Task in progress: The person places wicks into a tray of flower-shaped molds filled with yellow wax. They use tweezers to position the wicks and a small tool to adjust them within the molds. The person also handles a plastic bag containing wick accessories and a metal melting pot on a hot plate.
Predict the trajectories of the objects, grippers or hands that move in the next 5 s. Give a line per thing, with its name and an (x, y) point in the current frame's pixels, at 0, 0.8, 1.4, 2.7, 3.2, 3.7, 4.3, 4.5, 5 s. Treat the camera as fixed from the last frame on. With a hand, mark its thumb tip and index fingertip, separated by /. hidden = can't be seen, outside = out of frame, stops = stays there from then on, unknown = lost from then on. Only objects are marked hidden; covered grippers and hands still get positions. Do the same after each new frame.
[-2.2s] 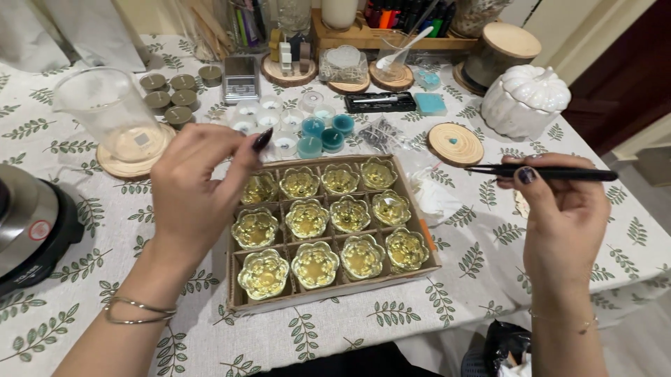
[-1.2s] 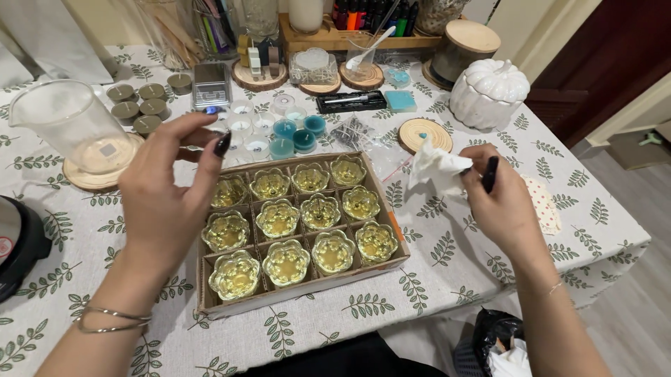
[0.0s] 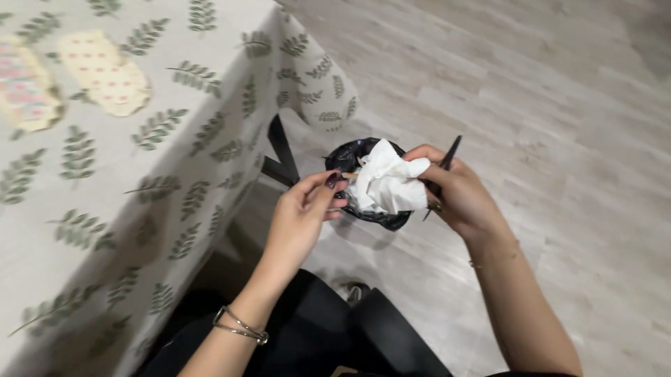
black tweezers: (442, 173) (390, 195) (345, 171) (450, 206) stops
crumpled white tissue: (390, 180) (373, 178) hidden hidden hidden hidden hidden hidden hidden
clear zip bag of wicks: hidden hidden hidden (366, 150) (377, 122) (288, 131) (263, 113) (264, 113) (196, 83)
left hand: (329, 185)/(338, 175) (318, 196)/(319, 183) (218, 212)/(196, 174) (217, 147)/(219, 123) (214, 140)/(219, 117) (234, 157)/(264, 114) (201, 120)/(193, 91) (194, 118)/(191, 91) (147, 111)/(169, 102)
right hand: (413, 168)/(405, 167) (386, 172)/(381, 173) (324, 168)/(314, 171) (393, 196)/(380, 167) (399, 126)/(394, 122) (319, 70)/(309, 83) (322, 99)/(302, 104) (323, 95)/(309, 99) (384, 46)/(381, 60)

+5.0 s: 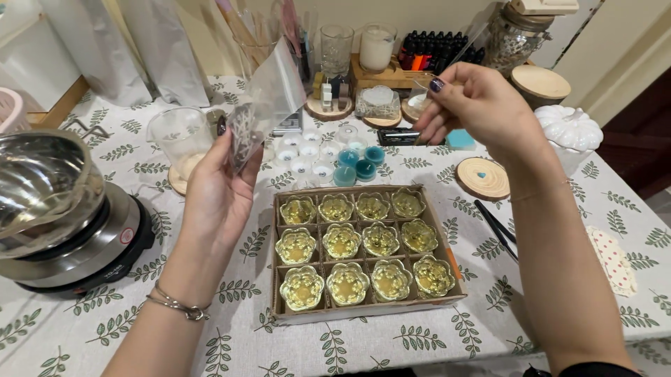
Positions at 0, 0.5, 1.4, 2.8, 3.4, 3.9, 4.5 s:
clear zip bag of wicks: (262, 108) (272, 115) (262, 155) (262, 151) (265, 152) (297, 137) (316, 148)
left hand: (222, 131)/(240, 124) (247, 141)/(262, 140) (247, 163)/(260, 151) (246, 153)/(262, 151) (247, 154)/(264, 151) (255, 151)/(274, 145) (275, 152)/(271, 131)
right hand: (435, 80)/(430, 92) (437, 71)/(433, 78) (169, 106)/(173, 103) (173, 94)/(163, 89) (176, 114)/(172, 105) (316, 66)/(323, 64) (351, 127)/(333, 130)

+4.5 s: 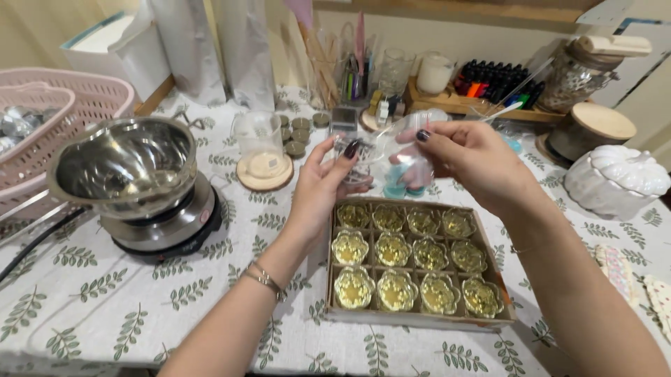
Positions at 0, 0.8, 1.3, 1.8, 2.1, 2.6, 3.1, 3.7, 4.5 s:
clear zip bag of wicks: (386, 157) (427, 135) (406, 137) (412, 138) (411, 139) (416, 137) (402, 139) (403, 136) (401, 146)
left hand: (348, 157)/(342, 137) (426, 151)/(424, 108) (415, 162)/(407, 114) (402, 147)/(413, 136) (396, 143)/(413, 166) (400, 149)/(418, 137) (393, 148)/(400, 150) (407, 161)/(402, 157) (407, 171)/(401, 174)
right hand: (425, 141)/(404, 142) (435, 121)/(421, 129) (420, 134)/(408, 135) (422, 132)/(409, 139) (423, 134)/(416, 140) (418, 136)/(415, 142) (416, 142)/(413, 135) (418, 145)/(407, 136) (416, 141)/(400, 141)

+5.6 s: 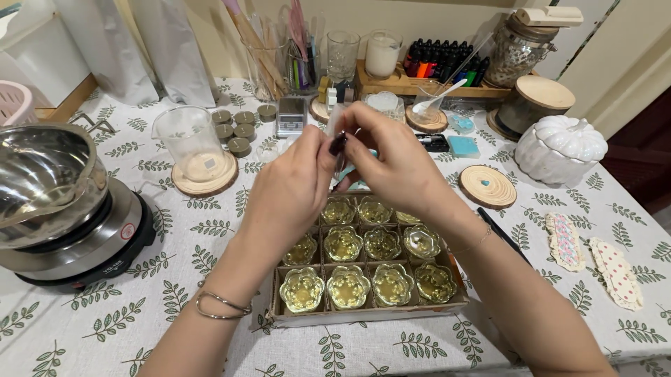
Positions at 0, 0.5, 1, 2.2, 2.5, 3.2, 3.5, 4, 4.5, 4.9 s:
clear zip bag of wicks: (339, 141) (334, 144) (342, 125) (348, 154) (341, 141) (303, 99) (294, 96) (299, 101) stops
short wick with metal base: hidden hidden hidden hidden hidden (377, 183) (369, 198) (358, 221) (348, 240) (348, 240)
left hand: (331, 148)/(319, 147) (321, 136)/(320, 158) (336, 148)/(325, 148) (340, 172)/(324, 141) (341, 167)/(320, 141) (306, 137)/(288, 124) (298, 131)/(284, 121) (302, 134)/(289, 126) (305, 136)/(290, 127) (307, 137)/(292, 125)
right hand: (344, 141)/(334, 139) (351, 131)/(340, 147) (371, 124)/(352, 129) (359, 181)/(345, 158) (367, 131)/(365, 122) (378, 183)/(363, 178) (365, 207)/(344, 192) (368, 210)/(350, 189) (355, 229)/(335, 207) (353, 236)/(331, 214)

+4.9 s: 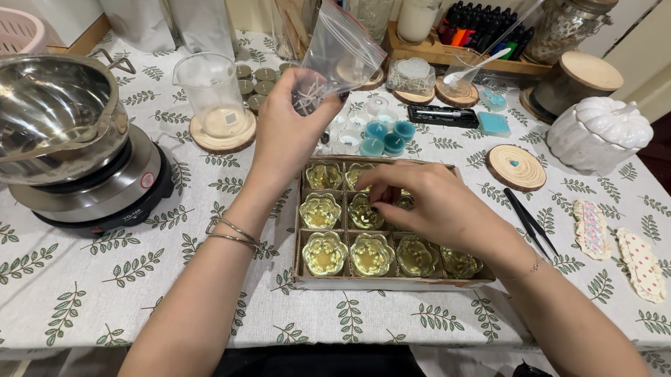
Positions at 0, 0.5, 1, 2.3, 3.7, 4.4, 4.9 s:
clear zip bag of wicks: (335, 59) (335, 58) (339, 58) (472, 124) (466, 138) (472, 145) (479, 141)
left hand: (336, 98)/(319, 85) (335, 97)/(318, 85) (339, 102)/(322, 88) (425, 120)/(462, 92) (435, 127)/(454, 118) (453, 149)/(462, 127) (456, 147)/(465, 122)
right hand: (377, 208)/(356, 183) (378, 208)/(360, 189) (476, 109)/(473, 84) (531, 154)/(511, 149) (490, 145)/(485, 149) (497, 152)/(493, 145) (485, 164)/(487, 133)

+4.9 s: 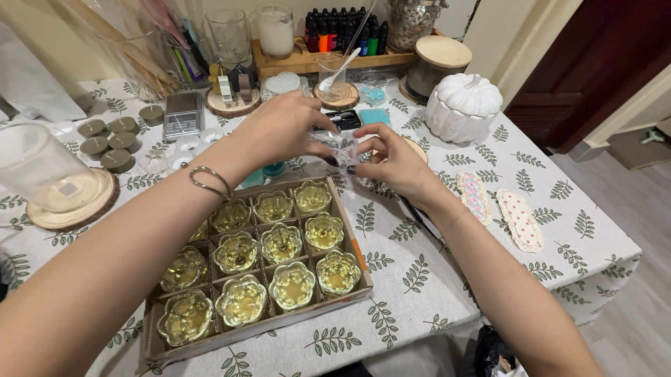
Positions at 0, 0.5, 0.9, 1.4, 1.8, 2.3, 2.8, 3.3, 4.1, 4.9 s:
black tweezers: (417, 218) (417, 218) (417, 218) (417, 218) (417, 218) (417, 218) (417, 218) (417, 218) (411, 166) (410, 157)
clear zip bag of wicks: (344, 150) (337, 150) (333, 142) (327, 109) (316, 82) (340, 52) (407, 57) (418, 73) stops
left hand: (327, 160)/(331, 133) (318, 160)/(317, 128) (320, 157)/(320, 127) (324, 132)/(320, 104) (335, 119)/(309, 87) (339, 131)/(289, 42) (272, 117)/(215, 22) (234, 118)/(186, 49) (127, 149)/(86, 107) (155, 164)/(122, 123)
right hand: (358, 171)/(354, 138) (366, 163)/(358, 149) (363, 154)/(353, 140) (365, 125)/(348, 107) (354, 82)/(344, 58) (391, 13)/(383, 10) (426, 34)/(420, 18) (405, 112)/(423, 104) (408, 180)/(402, 164) (404, 169)/(405, 155)

